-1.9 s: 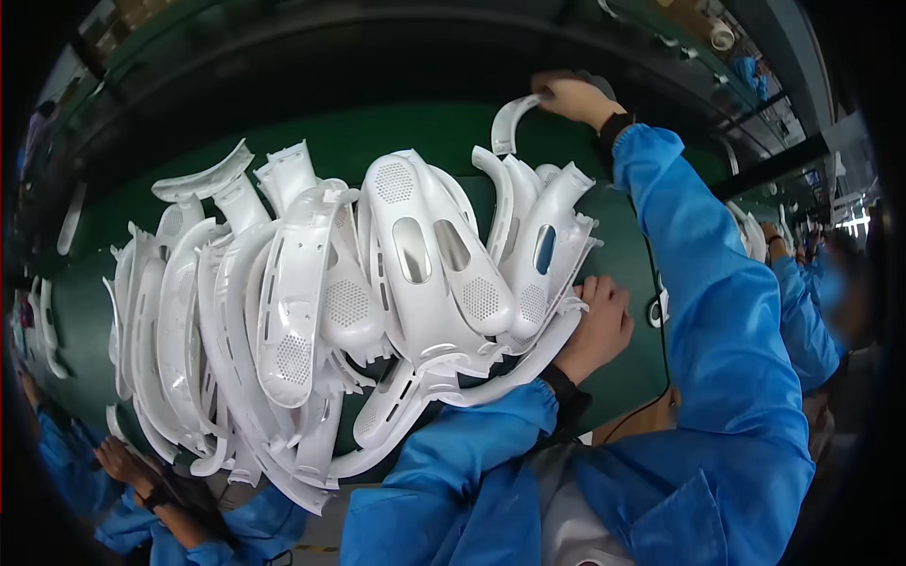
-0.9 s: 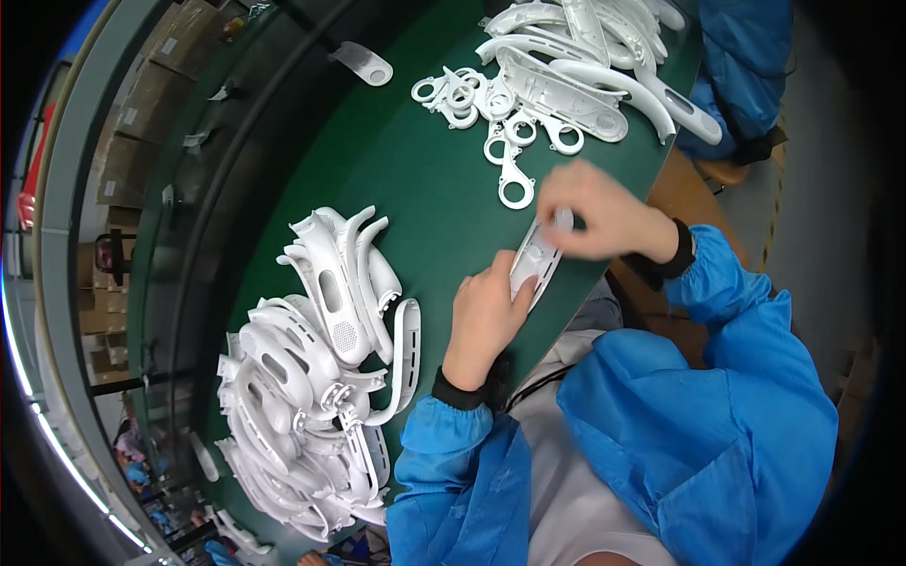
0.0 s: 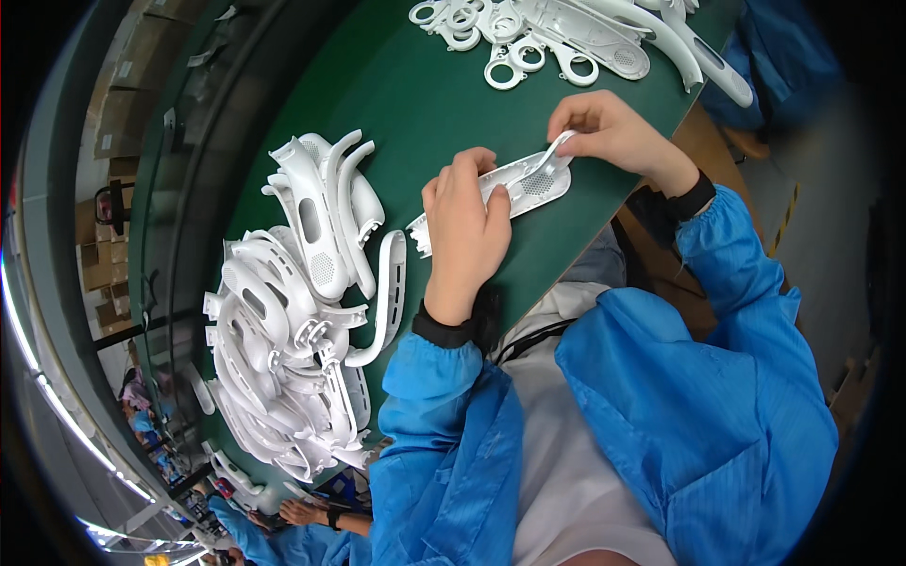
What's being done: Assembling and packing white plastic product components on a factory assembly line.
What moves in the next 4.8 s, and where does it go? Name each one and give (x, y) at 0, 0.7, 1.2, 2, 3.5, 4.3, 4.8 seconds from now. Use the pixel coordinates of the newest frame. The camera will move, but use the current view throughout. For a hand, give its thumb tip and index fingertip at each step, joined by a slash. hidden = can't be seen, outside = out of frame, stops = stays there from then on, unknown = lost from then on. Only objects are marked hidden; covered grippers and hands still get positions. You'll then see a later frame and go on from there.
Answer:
white curved plastic shell: (495, 195) (496, 201) (497, 202) (376, 37) (305, 15) hidden hidden
white curved plastic shell: (219, 320) (219, 320) (219, 320) (219, 320) (494, 109) (481, 190) (477, 188)
white plastic ring insert: (553, 150) (539, 187) (539, 183) hidden hidden hidden hidden
white plastic ring insert: (575, 64) (575, 64) (575, 64) (575, 64) (575, 64) (583, 64) (570, 112)
left hand: (495, 188)/(483, 153) (528, 210)/(519, 206) (523, 204)/(508, 180) (535, 175)/(534, 179) (441, 146)/(401, 131) (477, 178)/(475, 158) (505, 166)/(493, 131)
right hand: (558, 153)/(549, 143) (556, 195)/(542, 174) (551, 191)/(536, 166) (424, 24)/(433, 20) (467, 161)/(466, 165) (594, 83)/(596, 67) (589, 104)/(592, 122)

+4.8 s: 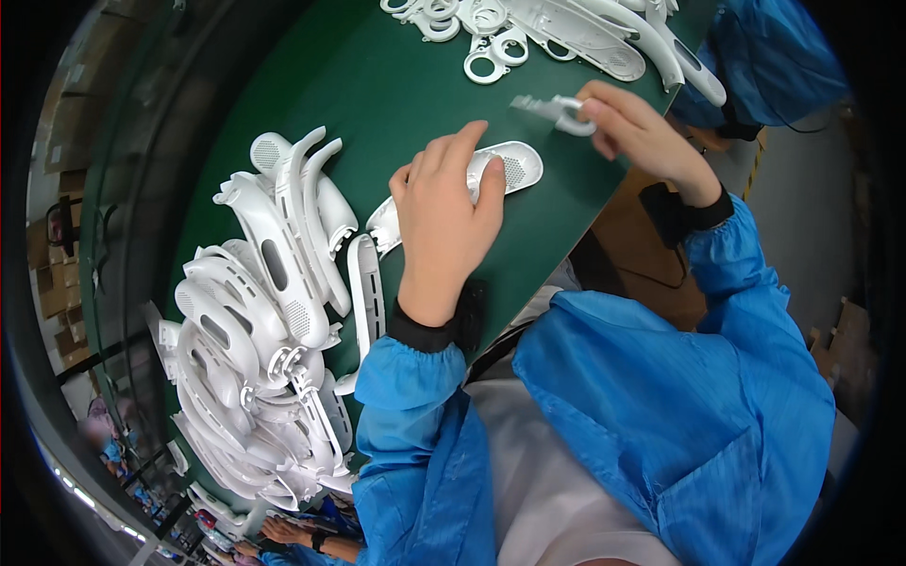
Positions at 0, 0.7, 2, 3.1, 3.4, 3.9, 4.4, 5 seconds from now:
white curved plastic shell: (456, 191) (471, 184) (473, 197) outside stops
white curved plastic shell: (163, 369) (163, 369) (163, 369) (163, 369) (163, 369) (218, 156) (283, 259) (292, 287)
white plastic ring insert: (561, 113) (521, 157) (509, 179) hidden hidden hidden hidden hidden
left hand: (494, 168)/(482, 130) (504, 176)/(485, 179) (487, 203)/(467, 183) (534, 196)/(531, 192) (549, 197)/(542, 190) (549, 178)/(550, 171) (526, 176)/(527, 159) (511, 207)/(505, 211)
right hand: (583, 107)/(581, 124) (532, 122)/(538, 138) (521, 192)/(507, 162) (318, 14)/outside (208, 151)/(185, 157) (182, 189)/(176, 185) (369, 273)/(292, 277) (539, 89)/(523, 61)

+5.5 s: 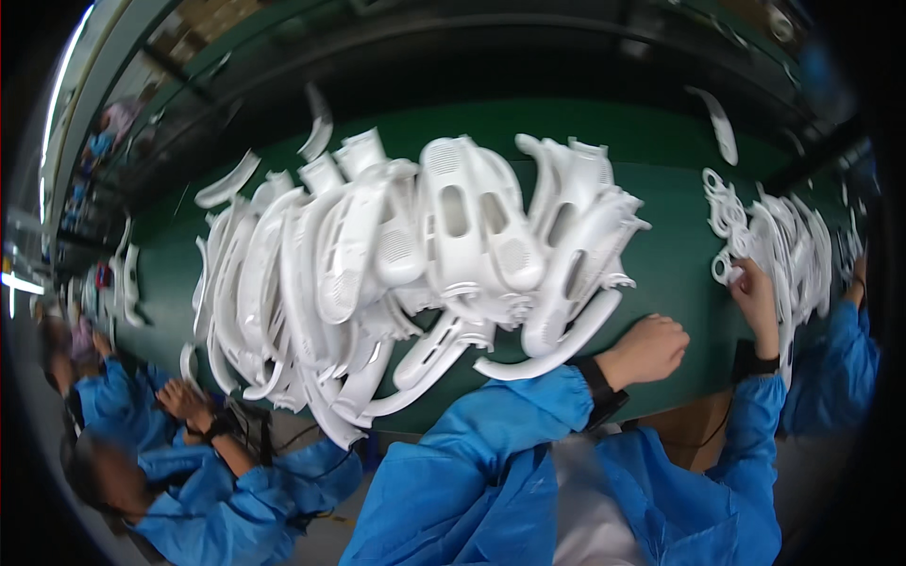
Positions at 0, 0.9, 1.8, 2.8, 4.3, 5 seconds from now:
white curved plastic shell: (319, 123) (319, 123) (387, 103) (684, 314) (654, 323) (638, 329)
left hand: (679, 353)/(673, 352) (686, 358)/(682, 357) (692, 355)/(695, 350) (694, 336)/(695, 339) (682, 347)/(681, 339) (669, 347)/(676, 327)
right hand: (735, 286)/(735, 266) (791, 239)/(789, 250) (381, 117)/(413, 101) (677, 376)/(693, 369) (692, 354)/(699, 335) (681, 351)/(686, 333)

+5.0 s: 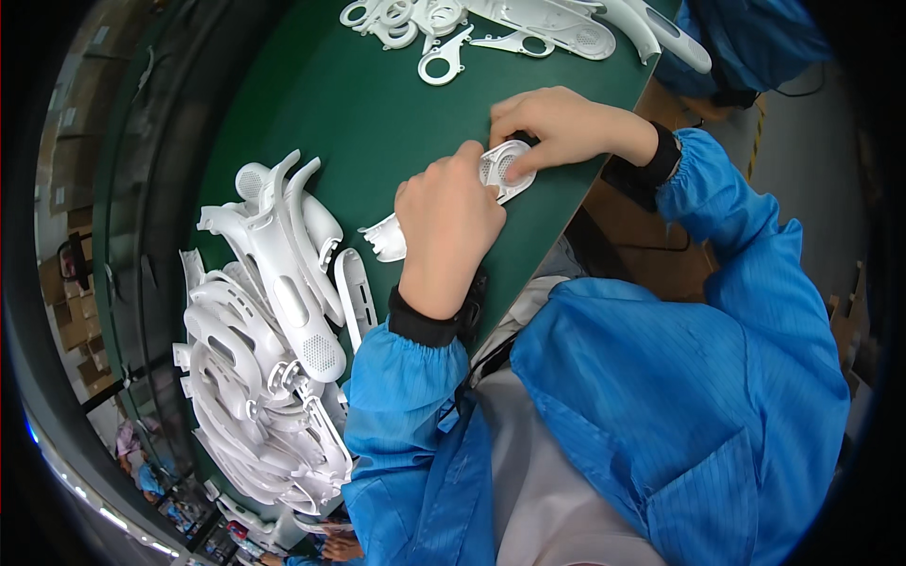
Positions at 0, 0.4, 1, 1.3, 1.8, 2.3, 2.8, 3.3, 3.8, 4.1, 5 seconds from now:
white curved plastic shell: (453, 201) (459, 184) (338, 5) outside outside outside outside hidden hidden hidden hidden
white curved plastic shell: (189, 283) (189, 283) (189, 283) (189, 283) (147, 227) (380, 188) (430, 207) (433, 205) (439, 208) (437, 211) (418, 228)
white plastic ring insert: (522, 44) (522, 44) (522, 44) (522, 44) (522, 44) (522, 44) (528, 37) (479, 157) (480, 170) (484, 171) hidden
left hand: (487, 192)/(475, 165) (493, 179)/(484, 146) (503, 180)/(505, 175) (529, 170)/(528, 152) (534, 175)/(534, 167) (416, 171)/(406, 152) (419, 205)/(423, 172) (451, 177)/(435, 171) (469, 209)/(456, 200) (470, 208)/(458, 202) (452, 204)/(442, 181)
right hand: (513, 174)/(504, 147) (504, 155)/(515, 135) (346, 21)/(368, 17) (233, 88)/(207, 86) (199, 121)/(202, 110) (497, 246)/(488, 214) (540, 49)/(538, 37) (509, 171)/(502, 161) (506, 170)/(484, 143) (502, 172)/(490, 148) (464, 175)/(461, 153)

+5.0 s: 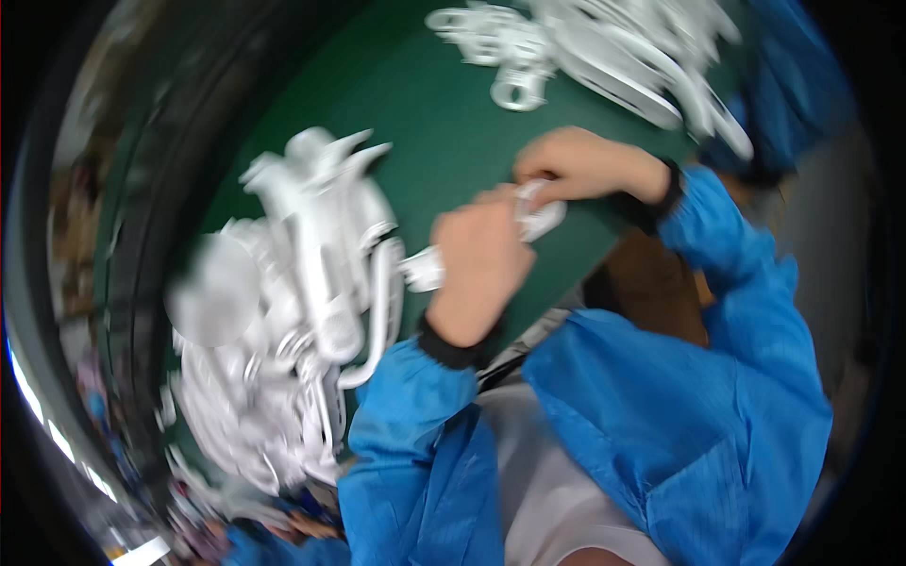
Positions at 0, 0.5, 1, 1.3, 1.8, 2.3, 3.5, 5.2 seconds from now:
white curved plastic shell: (484, 241) (522, 196) (544, 21) (449, 11) (406, 33) (372, 20) stops
cardboard box flap: hidden hidden hidden hidden hidden hidden (649, 310) (619, 298)
left hand: (519, 229)/(517, 206) (558, 199)/(542, 165) (549, 240)/(529, 212) (555, 212)/(538, 193) (576, 204)/(563, 193) (535, 227)/(529, 231) (639, 327)/(664, 309) (612, 336)/(611, 332)
right hand: (538, 208)/(540, 187) (589, 142)/(577, 119) (608, 36)/(595, 34) (498, 11)/(499, 17) (446, 37)/(445, 28) (421, 55)/(418, 55) (632, 271)/(630, 291) (600, 250)/(601, 238)

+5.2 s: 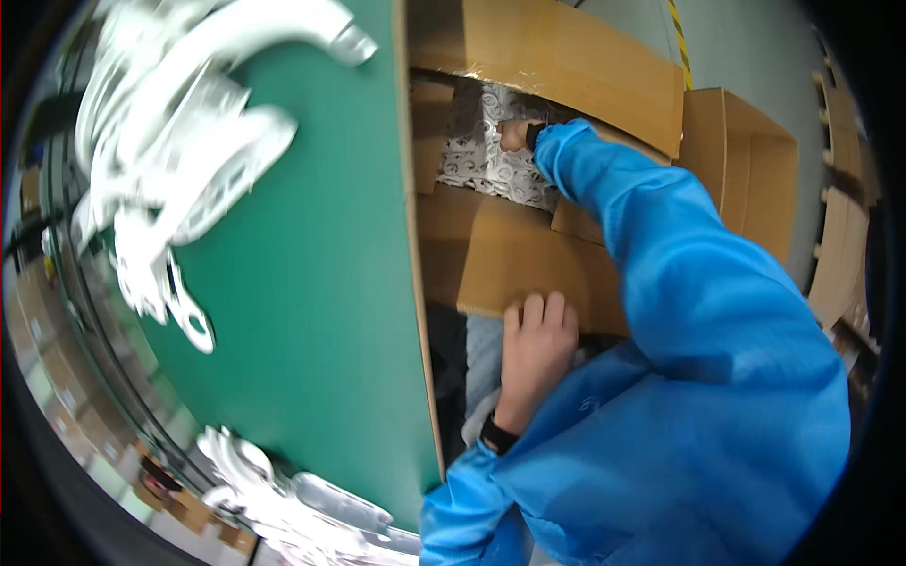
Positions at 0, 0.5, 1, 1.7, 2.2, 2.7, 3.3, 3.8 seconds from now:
cardboard box flap: (535, 269) (454, 258) (476, 296) (566, 274) (580, 278) (564, 253) (565, 270) (568, 243)
bunch of white plastic ring inserts: hidden hidden hidden (522, 160) (643, 35) (156, 251) (230, 277) (230, 277)
left hand: (558, 326)/(555, 319) (540, 298)/(537, 290) (555, 304)/(550, 296) (573, 303)/(568, 297) (574, 275)/(570, 266) (575, 266)/(570, 256) (584, 283)/(580, 279) (565, 319)/(561, 309)
right hand: (502, 156)/(495, 139) (476, 168)/(479, 159) (421, 172)/(426, 172) (524, 173)/(512, 168) (709, 85)/outside (187, 336)/(139, 293) (234, 356)/(202, 312) (497, 145)/(498, 128)

